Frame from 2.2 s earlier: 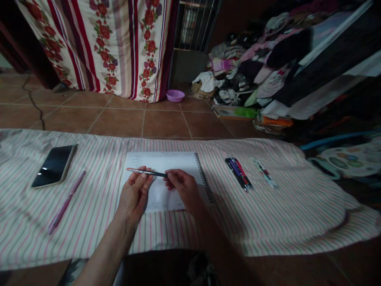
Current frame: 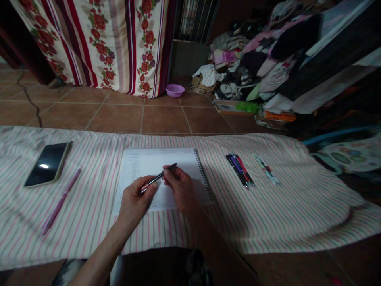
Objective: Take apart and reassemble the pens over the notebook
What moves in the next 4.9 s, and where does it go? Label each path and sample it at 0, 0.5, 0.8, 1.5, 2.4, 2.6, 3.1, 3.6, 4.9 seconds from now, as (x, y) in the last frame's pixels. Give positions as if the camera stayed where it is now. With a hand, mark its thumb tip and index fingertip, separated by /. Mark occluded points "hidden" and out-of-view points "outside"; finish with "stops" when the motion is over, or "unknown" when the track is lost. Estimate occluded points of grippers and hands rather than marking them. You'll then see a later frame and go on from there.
black pen barrel: (158, 177) (161, 178) (162, 178) (164, 175) (166, 171) (165, 172) (163, 170) (163, 172) (160, 172)
left hand: (158, 185)/(154, 179) (159, 185)/(160, 185) (160, 185)/(161, 185) (157, 185)/(159, 181) (158, 184)/(157, 174) (157, 183)/(156, 175) (153, 180)/(150, 175) (153, 182)/(151, 177) (149, 178)/(149, 178)
right hand: (163, 170)/(163, 168) (160, 175)/(159, 174) (161, 176)/(159, 175) (170, 169)/(169, 164) (173, 165)/(175, 164) (173, 165)/(174, 164) (169, 168)/(169, 164) (169, 168)/(167, 168) (166, 167)/(164, 166)

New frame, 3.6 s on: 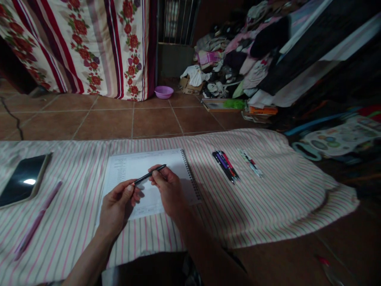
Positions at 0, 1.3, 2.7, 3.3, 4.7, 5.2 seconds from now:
black pen barrel: (146, 176) (143, 176) (138, 175) (139, 175) (148, 181) (152, 178)
left hand: (137, 187)/(136, 182) (131, 184)/(133, 184) (126, 182)/(123, 174) (125, 183)/(124, 177) (144, 192)/(148, 197) (144, 191)/(149, 188)
right hand: (152, 171)/(150, 171) (148, 170)/(146, 170) (146, 173)/(149, 170) (144, 173)/(146, 168) (148, 171)/(143, 178) (156, 165)/(151, 168)

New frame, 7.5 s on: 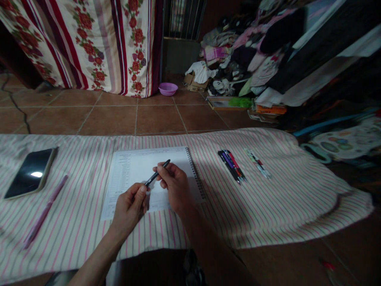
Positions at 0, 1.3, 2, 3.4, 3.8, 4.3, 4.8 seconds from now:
black pen barrel: (154, 176) (155, 170) (129, 176) (147, 186) stops
rose-gold pen cap: hidden (152, 196) hidden (156, 175) stops
left hand: (147, 186)/(150, 193) (146, 184)/(152, 199) (133, 178)/(131, 175) (146, 188)/(149, 197) (146, 190)/(147, 197) (146, 190)/(148, 194) (145, 191)/(148, 191)
right hand: (157, 166)/(158, 166) (151, 171)/(147, 167) (145, 174)/(146, 178) (155, 169)/(152, 169) (154, 169)/(156, 175) (156, 169)/(158, 176) (155, 169)/(158, 179)

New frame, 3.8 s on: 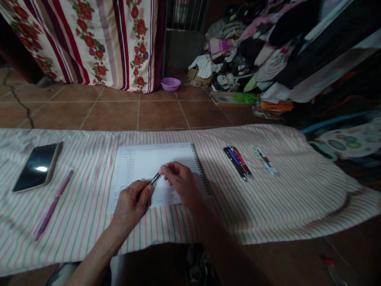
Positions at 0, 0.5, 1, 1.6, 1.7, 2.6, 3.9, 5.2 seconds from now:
rose-gold pen cap: (161, 172) (163, 172) (163, 172) (164, 173) (164, 173) (163, 171) (169, 170) (177, 167)
right hand: (161, 165)/(162, 171) (163, 165)/(164, 172) (161, 165)/(164, 175) (163, 165)/(167, 172) (164, 165)/(167, 172) (164, 169)/(163, 162) (170, 164)/(169, 162) (175, 165)/(173, 161)

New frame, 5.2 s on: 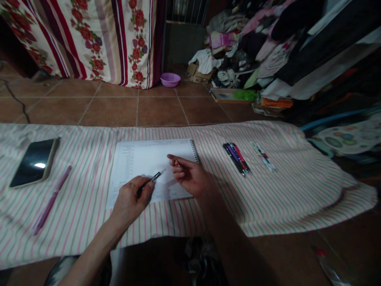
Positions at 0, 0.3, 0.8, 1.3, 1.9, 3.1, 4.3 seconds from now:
black pen barrel: (151, 180) (151, 180) (151, 180) (151, 179) (152, 180) (149, 182) (145, 171)
rose-gold pen cap: (176, 163) (176, 161) (181, 157) (187, 159) (186, 165) stops
left hand: (153, 183)/(155, 184) (152, 183)/(154, 184) (152, 183)/(154, 184) (152, 183)/(153, 183) (153, 183)/(154, 184) (154, 185)/(155, 180) (147, 174)/(144, 168)
right hand: (175, 161)/(172, 157) (177, 157)/(175, 153) (180, 158)/(178, 153) (184, 159)/(182, 156) (162, 169)/(161, 174) (162, 168)/(162, 174) (164, 162)/(166, 166)

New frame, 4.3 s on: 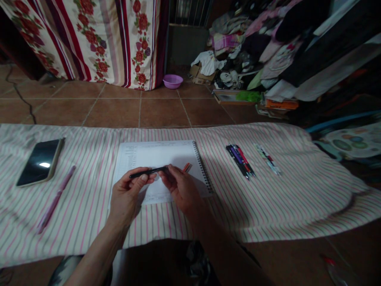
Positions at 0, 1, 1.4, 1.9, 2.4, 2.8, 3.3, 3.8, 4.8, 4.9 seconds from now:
black pen barrel: (147, 172) (151, 176) (150, 174) (146, 177) (144, 176) (141, 177) (139, 177) (137, 177) stops
black pen tip with ink refill: hidden hidden hidden hidden hidden (168, 167) (167, 167) (170, 166) (174, 162) (175, 162)
left hand: (150, 175)/(146, 169) (154, 179)/(152, 173) (151, 179)/(148, 173) (155, 178)/(151, 172) (152, 178)/(149, 172) (151, 178)/(146, 173) (149, 177)/(144, 174) (145, 178)/(141, 174) stops
right hand: (167, 164)/(168, 168) (162, 167)/(162, 168) (168, 162)/(167, 165) (166, 165)/(164, 167) (167, 163)/(166, 167) (168, 162)/(168, 166) (171, 161)/(170, 165) (175, 159)/(175, 164) (187, 155)/(188, 159) (189, 155)/(190, 158)

